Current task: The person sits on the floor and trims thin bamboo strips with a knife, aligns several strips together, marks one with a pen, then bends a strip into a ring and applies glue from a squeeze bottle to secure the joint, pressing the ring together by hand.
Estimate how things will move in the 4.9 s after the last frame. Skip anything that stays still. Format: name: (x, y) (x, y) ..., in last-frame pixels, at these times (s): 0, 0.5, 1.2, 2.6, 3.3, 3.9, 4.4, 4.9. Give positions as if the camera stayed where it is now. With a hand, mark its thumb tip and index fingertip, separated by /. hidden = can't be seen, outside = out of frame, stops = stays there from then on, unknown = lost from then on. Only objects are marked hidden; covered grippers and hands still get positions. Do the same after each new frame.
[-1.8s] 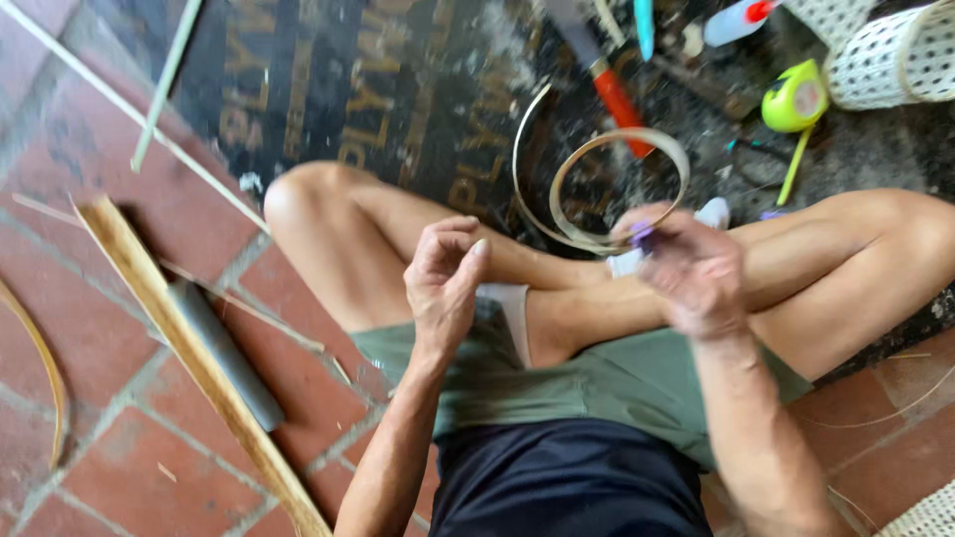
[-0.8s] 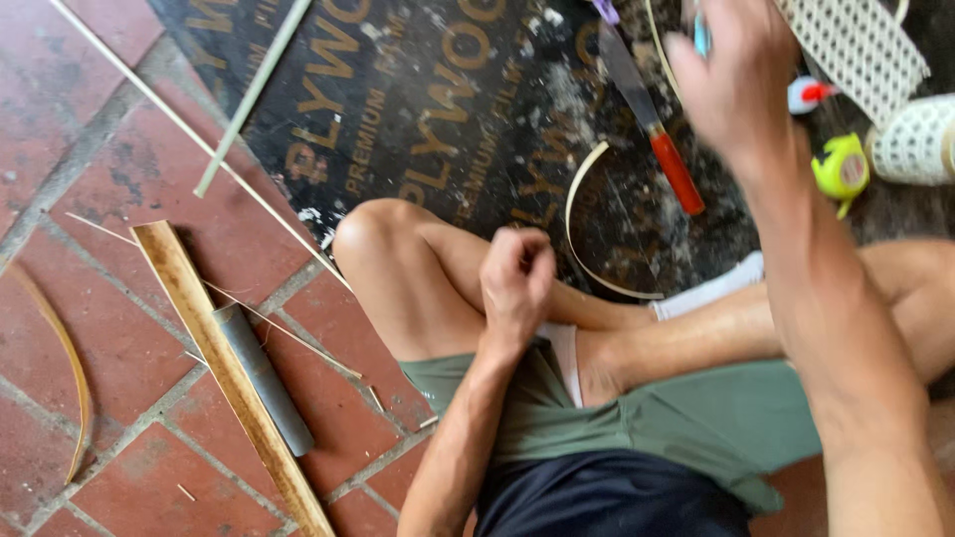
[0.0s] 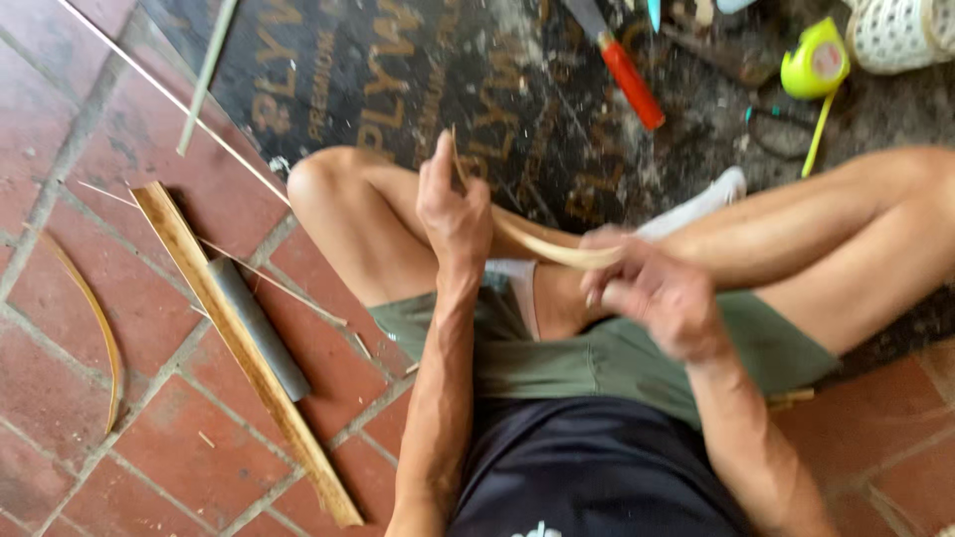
thin curved bamboo strip: (522, 242) (547, 291) (570, 337) (613, 301) (578, 348) (577, 351) (582, 354) (589, 349)
left hand: (466, 176)/(448, 131) (485, 240)/(480, 216) (539, 332)/(543, 319) (501, 257)/(517, 235) (559, 361)/(563, 353) (565, 364)/(566, 357) stops
right hand: (619, 288)/(607, 257) (653, 242)/(641, 239) (596, 302)/(598, 297) (757, 259)/(741, 269) (597, 348)/(597, 332) (590, 348)/(593, 335) (591, 360)/(584, 343) (594, 351)/(590, 343)

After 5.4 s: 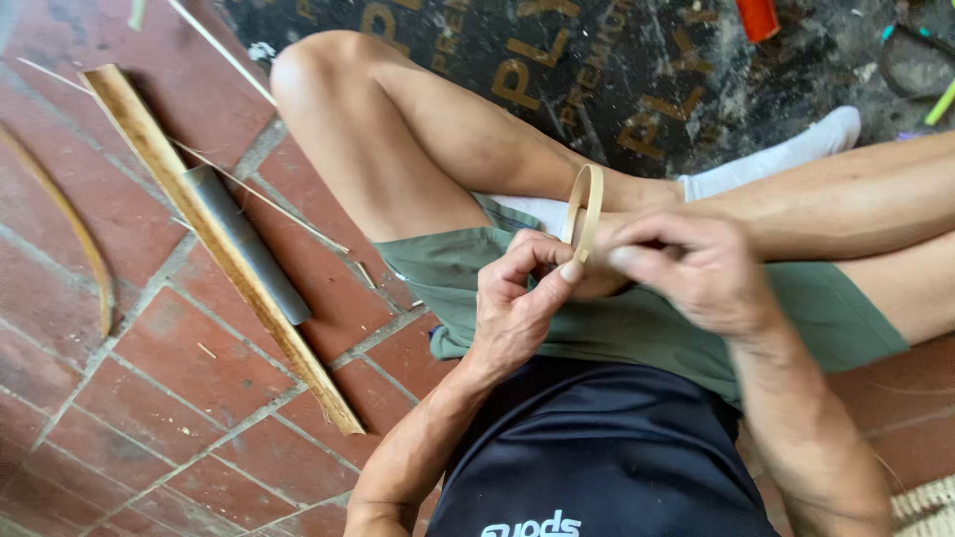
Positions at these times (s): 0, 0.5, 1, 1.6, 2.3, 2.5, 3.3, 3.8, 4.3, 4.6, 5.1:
thin curved bamboo strip: (585, 212) (588, 215) (583, 207) (578, 208) (537, 200) (549, 209) (836, 2) (510, 108) (526, 116) stops
glue squeeze bottle with red cap: hidden hidden hidden hidden hidden hidden outside outside outside (654, 125) (581, 184)
left hand: (578, 268)/(576, 269) (591, 277)/(584, 273) (563, 263)/(562, 239) (567, 274)/(561, 258) (544, 248)/(540, 231) (519, 242)/(511, 230) (774, 54)/(773, 31) (514, 145)/(508, 127) (538, 158)/(534, 130) (537, 160)/(536, 132) (530, 162)/(530, 137)
right hand: (626, 254)/(618, 243) (600, 265)/(603, 268) (586, 244)/(585, 247) (582, 264)/(588, 257) (548, 241)/(550, 242) (673, 181)/(670, 166) outside outside outside (662, 156)/(692, 88) (594, 217)/(592, 162)

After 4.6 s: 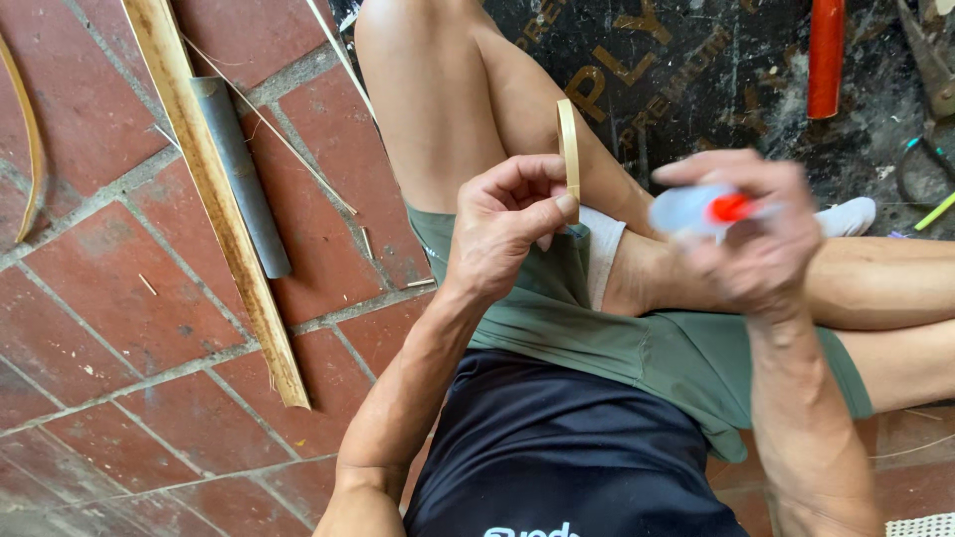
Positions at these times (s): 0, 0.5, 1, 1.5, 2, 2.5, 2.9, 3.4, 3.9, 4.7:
thin curved bamboo strip: (569, 157) (564, 157) (573, 160) (548, 169) (582, 167) (583, 190) (574, 168) stops
glue squeeze bottle with red cap: (701, 210) (619, 240) (632, 227) (637, 253) (759, 218) (796, 215) (719, 223) (696, 209) (687, 209) (667, 208)
left hand: (568, 200)/(572, 174) (561, 201)/(565, 177) (574, 196)/(578, 176) (554, 211)/(551, 187) (592, 215)/(588, 190) (532, 239)/(528, 222) (585, 211)/(584, 193) stops
right hand: (683, 229)/(724, 181) (607, 264)/(620, 217) (625, 247)/(636, 200) (601, 267)/(615, 216) (710, 246)/(754, 188) (768, 245)/(788, 182) (673, 240)/(711, 194) (655, 233)/(686, 184) (672, 221)/(683, 184) (676, 209)/(681, 194)

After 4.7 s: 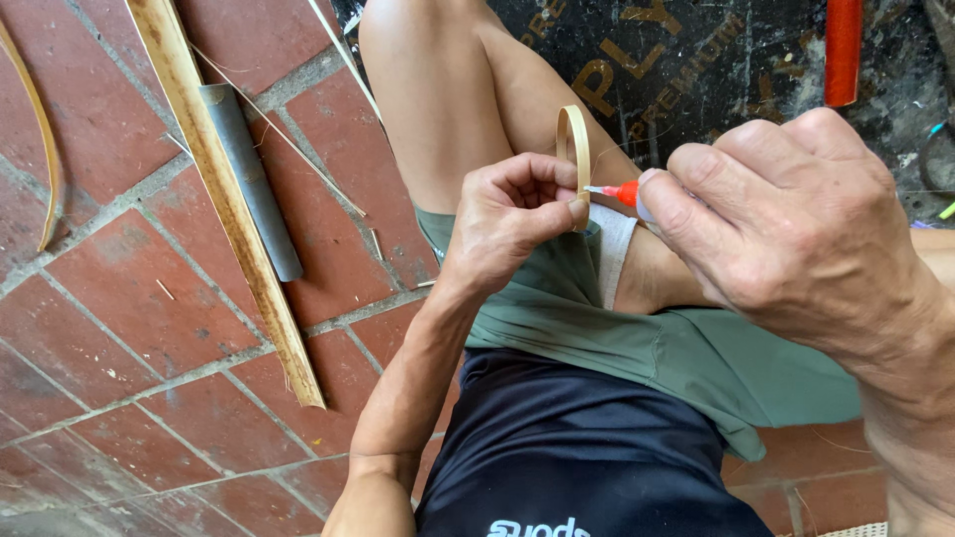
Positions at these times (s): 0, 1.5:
glue squeeze bottle with red cap: (651, 200) outside
right hand: (667, 201)/(671, 186) outside

